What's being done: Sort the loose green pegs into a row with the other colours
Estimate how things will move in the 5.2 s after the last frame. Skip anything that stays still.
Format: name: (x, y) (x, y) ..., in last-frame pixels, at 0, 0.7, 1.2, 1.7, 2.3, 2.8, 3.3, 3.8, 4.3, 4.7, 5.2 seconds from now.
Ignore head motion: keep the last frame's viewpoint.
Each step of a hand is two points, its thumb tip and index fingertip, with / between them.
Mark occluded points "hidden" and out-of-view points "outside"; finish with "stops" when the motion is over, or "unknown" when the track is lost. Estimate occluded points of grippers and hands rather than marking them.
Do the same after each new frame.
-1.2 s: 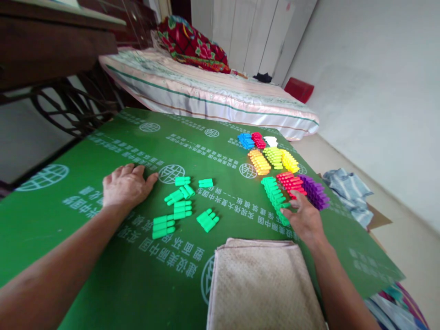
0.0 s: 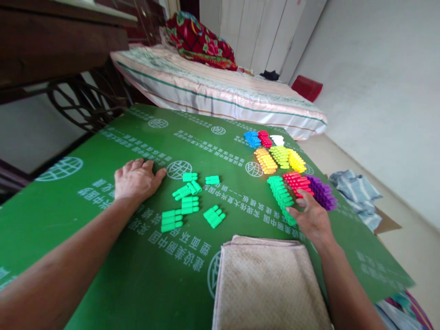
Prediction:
green two-peg block: (212, 181) (212, 181) (217, 188) (222, 197) (286, 211) (288, 217) (249, 228) (249, 226) (248, 224) stops
green three-peg block: (214, 216) (214, 216) (214, 216) (214, 216) (214, 216) (214, 216) (214, 216) (214, 216) (227, 219) (302, 217) (296, 213)
right hand: (288, 207)/(296, 192) (259, 202)/(260, 192) (220, 190)/(203, 190) (226, 207)/(218, 198) (281, 213)/(282, 205) (287, 222)/(287, 214) (250, 236)/(247, 228) (222, 232)/(224, 225) (231, 230)/(229, 217) (301, 223)/(305, 212) (294, 217)/(298, 207)

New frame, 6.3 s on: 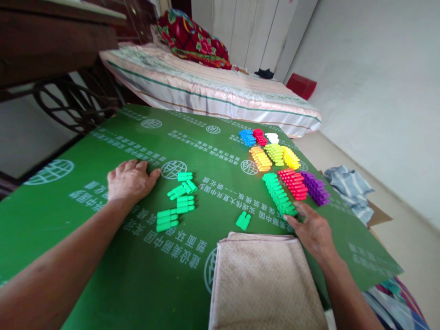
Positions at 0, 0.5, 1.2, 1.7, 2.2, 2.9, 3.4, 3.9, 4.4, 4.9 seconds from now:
green two-peg block: (243, 220) (243, 220) (242, 222) (247, 213) (278, 182) (277, 182) (277, 183) hidden hidden hidden
right hand: (288, 214)/(293, 205) (286, 213)/(289, 204) (246, 230)/(240, 227) (252, 220)/(247, 217) (277, 185)/(277, 180) (276, 186)/(276, 181) (277, 186)/(278, 185) unknown

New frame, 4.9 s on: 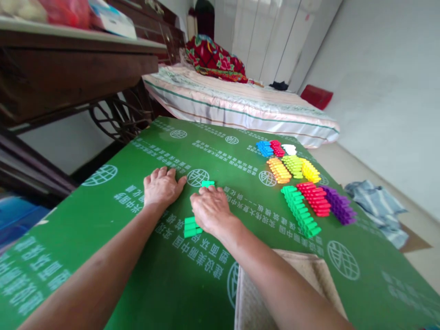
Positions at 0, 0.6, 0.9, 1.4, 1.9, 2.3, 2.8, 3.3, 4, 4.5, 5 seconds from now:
green two-peg block: (209, 199) (218, 200) (237, 209) (244, 215) (243, 215) (242, 216) (274, 208) (302, 201) (301, 199) (301, 198) hidden
right hand: (198, 206)/(198, 204) (220, 205)/(218, 206) (236, 212)/(234, 206) (246, 215)/(248, 217) (243, 224)/(245, 220) (246, 225)/(243, 223) unknown

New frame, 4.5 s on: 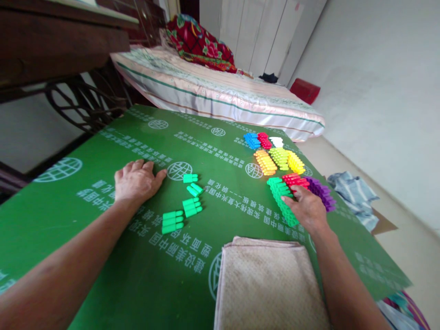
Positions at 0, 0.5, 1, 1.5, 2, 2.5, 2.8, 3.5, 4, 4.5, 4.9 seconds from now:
green three-peg block: (192, 206) (192, 206) (192, 206) (189, 210) (186, 209) (207, 213) (208, 217) (297, 208) (294, 208) stops
right hand: (285, 196)/(288, 192) (264, 192)/(263, 188) (205, 226)/(205, 222) (194, 216)/(195, 213) (184, 218)/(190, 215) (209, 226)/(209, 221) (212, 235)/(210, 225) (300, 214)/(296, 205) (297, 212)/(294, 203) stops

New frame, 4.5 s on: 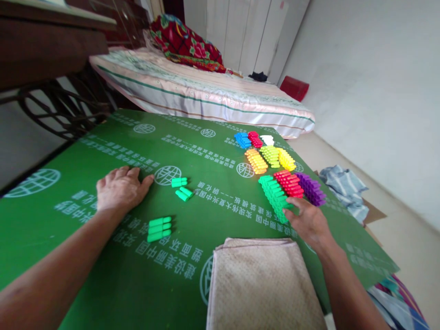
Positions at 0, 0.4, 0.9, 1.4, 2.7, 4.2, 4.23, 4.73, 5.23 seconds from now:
green two-peg block: (184, 193) (184, 193) (184, 193) (184, 193) (184, 193) (182, 196) (183, 197) (187, 208) (267, 176)
right hand: (287, 209)/(286, 201) (286, 209)/(285, 202) (286, 208)/(286, 202) (255, 211)/(253, 205) (185, 226)/(189, 224) (190, 211)/(184, 211) (190, 211)/(184, 211) (191, 214)/(188, 213) (266, 179)/(264, 175)

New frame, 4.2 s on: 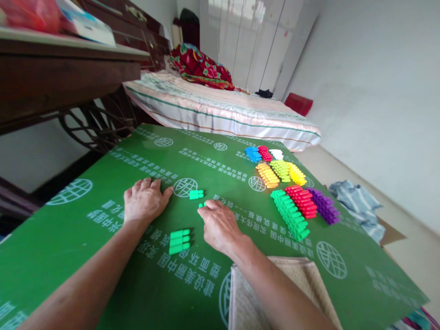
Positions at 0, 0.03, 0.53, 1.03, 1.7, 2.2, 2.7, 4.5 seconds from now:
green two-peg block: (201, 206) (202, 208) (206, 219) (281, 189) (280, 191) (277, 193) hidden hidden
right hand: (209, 222)/(202, 221) (209, 222)/(203, 222) (210, 225)/(206, 224) (280, 192)/(278, 188) (281, 193)/(281, 192) (281, 190)/(282, 191) unknown

